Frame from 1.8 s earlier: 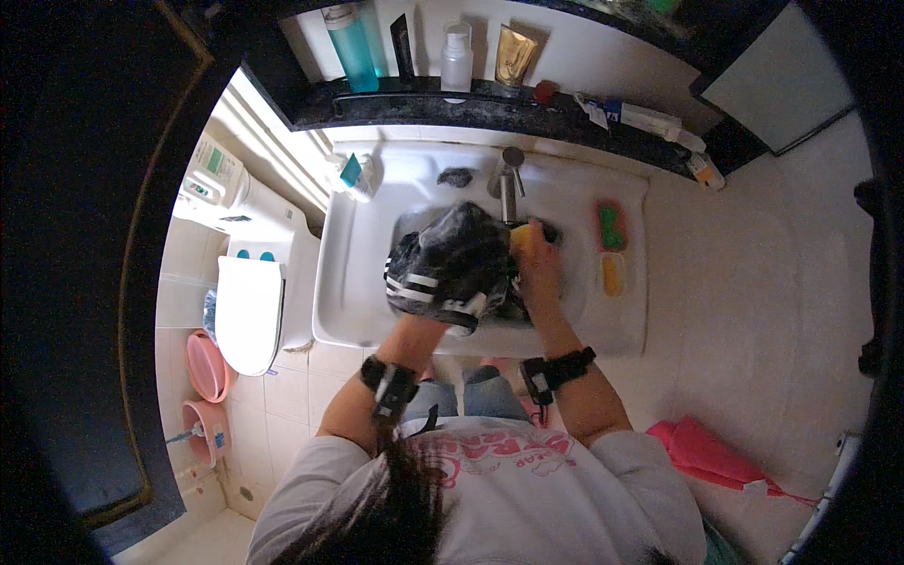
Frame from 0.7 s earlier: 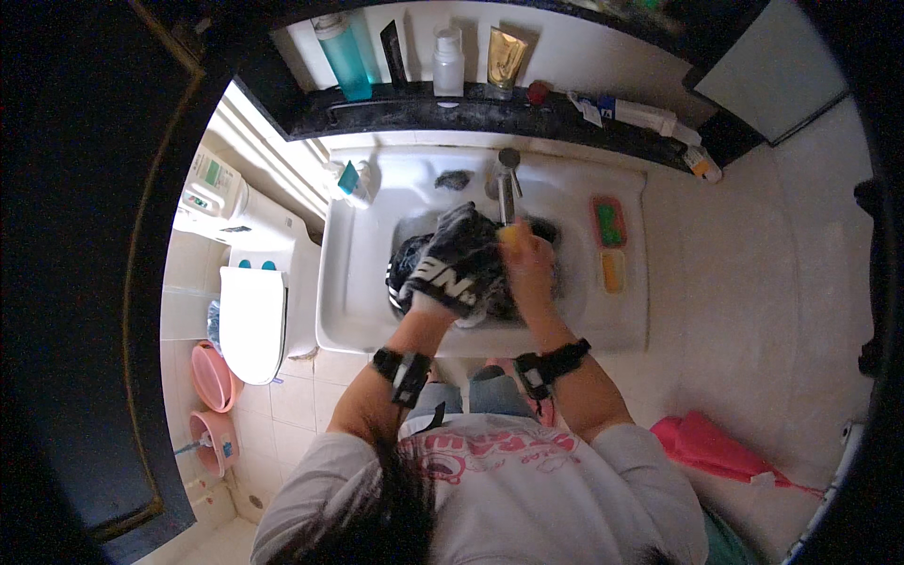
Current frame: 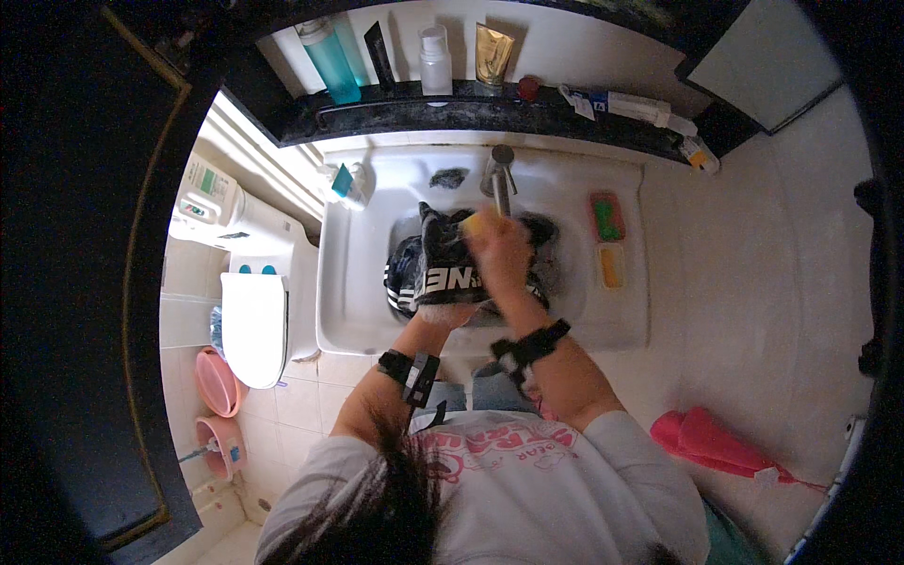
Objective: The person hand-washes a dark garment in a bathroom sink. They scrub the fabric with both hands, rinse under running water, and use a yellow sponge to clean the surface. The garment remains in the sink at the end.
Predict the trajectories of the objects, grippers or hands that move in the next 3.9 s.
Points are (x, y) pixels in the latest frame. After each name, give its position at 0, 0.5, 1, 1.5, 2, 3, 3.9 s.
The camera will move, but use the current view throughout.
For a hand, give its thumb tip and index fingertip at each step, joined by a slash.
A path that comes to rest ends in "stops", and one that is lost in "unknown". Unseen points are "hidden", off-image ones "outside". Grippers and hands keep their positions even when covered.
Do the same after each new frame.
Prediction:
black garment with white stripes and lettering: (445, 266) (446, 263) (445, 265) (455, 266) (439, 266) (474, 252) (453, 271)
yellow soap bar: (479, 226) (501, 244) (491, 252) (516, 258) (608, 203) (610, 219) (610, 219)
left hand: (476, 272)/(489, 251) (496, 267)/(495, 241) (508, 264)/(507, 244) (512, 286)/(515, 269) (437, 295)/(437, 279) (460, 256)/(475, 245) (520, 210)/(505, 225)
right hand: (477, 244)/(489, 212) (478, 255)/(495, 220) (487, 256)/(495, 241) (493, 261)/(518, 236) (597, 209)/(604, 197) (506, 227)/(513, 216) (500, 237)/(510, 218)

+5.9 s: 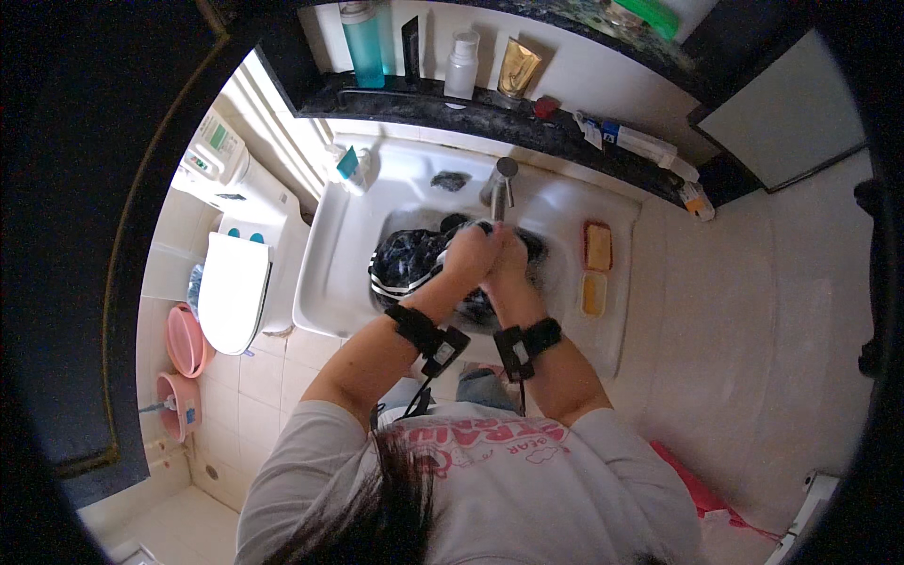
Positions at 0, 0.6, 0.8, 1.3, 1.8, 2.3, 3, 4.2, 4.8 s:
black garment with white stripes and lettering: (429, 268) (446, 259) (452, 254) (428, 265) (430, 259) (423, 262) (420, 263) (423, 261) (447, 261)
left hand: (502, 219)/(480, 243) (464, 269)/(470, 245) (458, 225)/(455, 218) (516, 235)/(486, 241) (516, 236)/(489, 240) (497, 221)/(481, 231) (515, 224)/(488, 235) (495, 236)/(489, 235) (492, 261)/(497, 257)
right hand: (491, 228)/(483, 234) (497, 229)/(505, 219) (487, 240)/(488, 232) (498, 233)/(476, 226) (508, 225)/(486, 222) (500, 222)/(484, 224) (506, 223)/(481, 228) (497, 232)/(485, 236) (529, 229)/(507, 226)

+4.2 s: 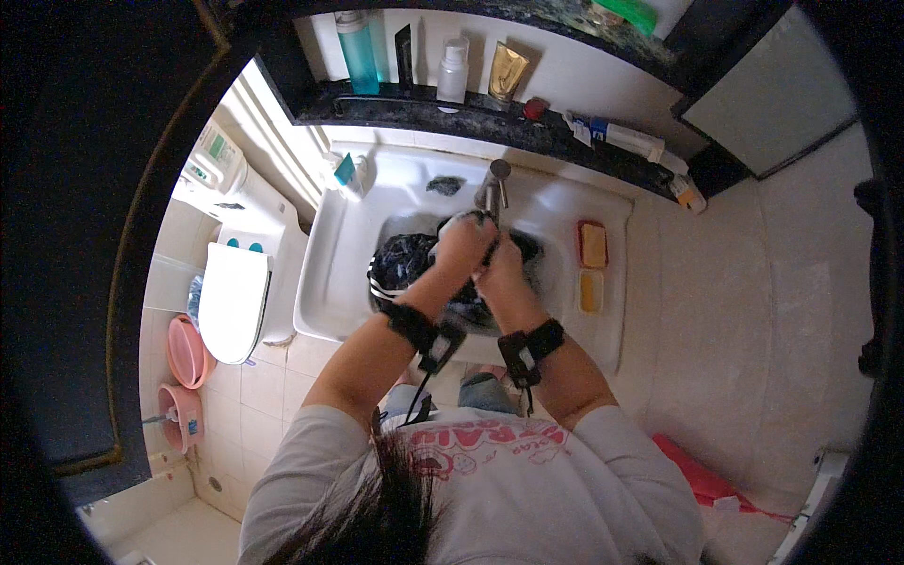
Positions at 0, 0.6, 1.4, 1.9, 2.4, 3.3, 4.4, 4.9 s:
black garment with white stripes and lettering: (421, 263) (444, 263) (438, 266) (433, 269) (455, 263) (432, 268) stops
left hand: (490, 236)/(485, 235) (489, 261)/(494, 258) (489, 247)/(479, 245) (491, 250)/(480, 246) (451, 243)/(461, 241) (476, 248)/(484, 258) (478, 256)/(473, 257) (479, 255)/(477, 252)
right hand: (493, 233)/(481, 237) (523, 228)/(502, 226) (492, 241)/(525, 238) (489, 233)/(500, 241) (505, 246)/(518, 234) (493, 251)/(501, 256) (475, 256)/(487, 258) (485, 253)/(482, 260)

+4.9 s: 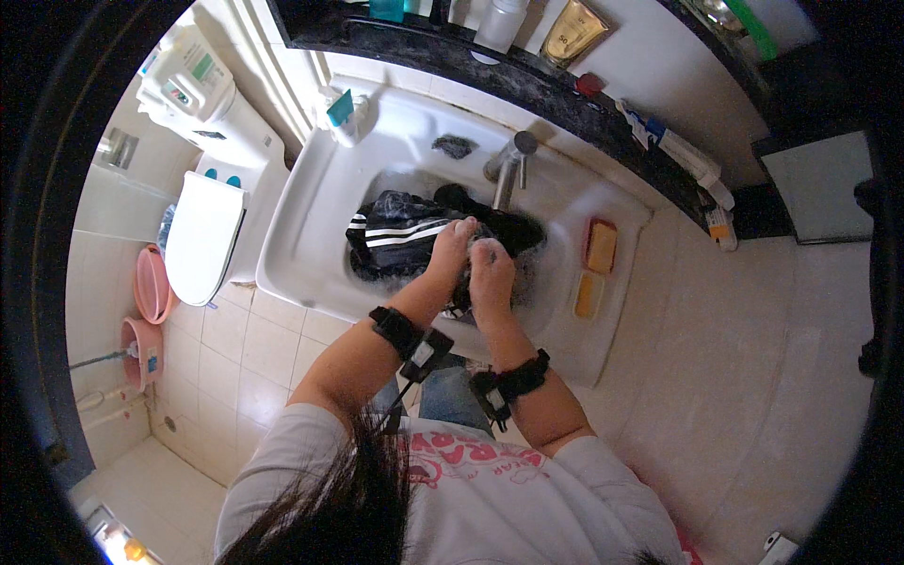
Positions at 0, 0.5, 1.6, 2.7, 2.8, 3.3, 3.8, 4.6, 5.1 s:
black garment with white stripes and lettering: (415, 237) (448, 244) (422, 239) (421, 234) (423, 235) (423, 235) (425, 236) (432, 236) (421, 241)
left hand: (479, 236)/(478, 232) (452, 223)/(453, 215) (481, 246)/(479, 245) (476, 215)/(483, 232) (477, 215)/(485, 234) (466, 228)/(471, 233) (472, 222)/(480, 237) (461, 259)/(468, 253) (469, 243)/(463, 234)
right hand: (487, 235)/(482, 241) (514, 237)/(512, 231) (479, 237)/(491, 239) (483, 228)/(510, 227) (493, 226)/(511, 229) (494, 231)/(508, 225) (484, 240)/(502, 238) (504, 257)/(503, 246) (483, 240)/(494, 243)

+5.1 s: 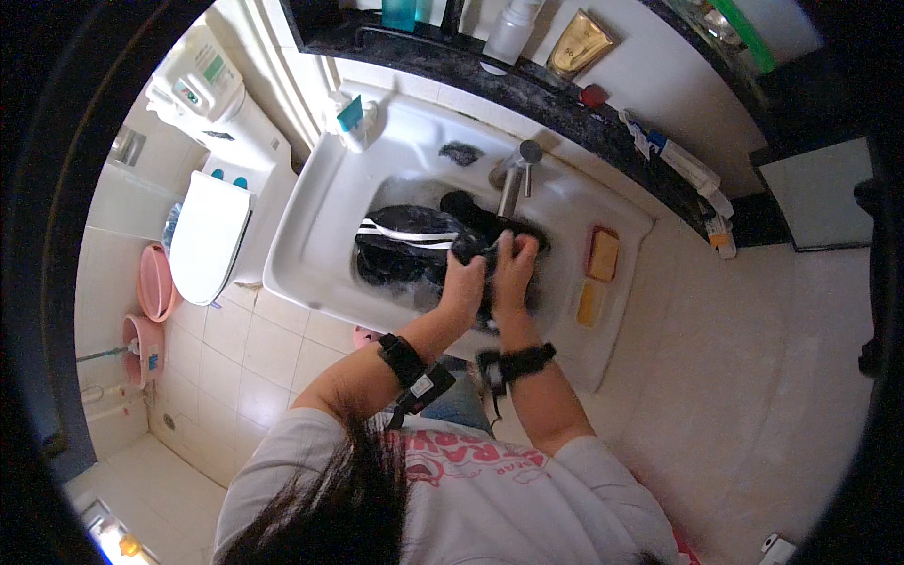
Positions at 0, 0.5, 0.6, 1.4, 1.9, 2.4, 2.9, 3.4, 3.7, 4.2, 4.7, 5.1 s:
black garment with white stripes and lettering: (427, 246) (420, 243) (428, 246) (427, 232) (422, 243) (459, 251) (450, 267) (431, 258) stops
left hand: (473, 249)/(468, 240) (478, 247)/(473, 241) (475, 243)/(474, 241) (463, 235)/(469, 241) (482, 250)/(479, 246) (459, 257)/(471, 247) (440, 255)/(449, 255) (483, 261)/(459, 244) (475, 250)/(457, 236) (471, 258)/(468, 260) (476, 243)/(455, 237) (493, 248)/(474, 252)
right hand: (488, 246)/(498, 250) (486, 229)/(484, 239) (492, 228)/(490, 240) (474, 248)/(479, 247) (479, 234)/(474, 247) (513, 248)/(513, 242) (481, 267)/(493, 265) (496, 240)/(474, 241) (489, 238)/(476, 251) (491, 236)/(479, 255) (490, 244)/(485, 242) (497, 242)/(475, 249)

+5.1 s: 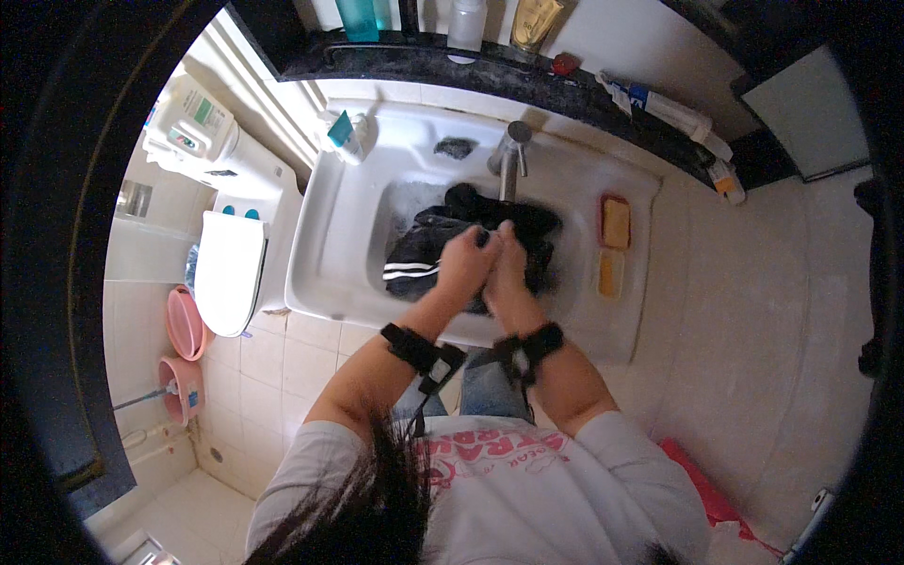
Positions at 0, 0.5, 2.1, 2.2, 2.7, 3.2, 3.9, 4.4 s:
black garment with white stripes and lettering: (444, 254) (446, 256) (477, 271) (485, 261) (462, 244) (452, 248) (463, 247) (466, 245)
left hand: (498, 232)/(482, 240) (494, 239)/(480, 245) (406, 239)/(429, 232) (418, 232)/(437, 220) (422, 232)/(448, 227) (442, 236)/(451, 248) (437, 227)/(443, 225) (445, 228)/(451, 231)
right hand: (504, 227)/(483, 237) (496, 228)/(490, 239) (507, 264)/(501, 252) (551, 257)/(544, 241) (516, 256)/(523, 244) (440, 236)/(463, 239) (493, 220)/(494, 224) (450, 227)/(468, 230)

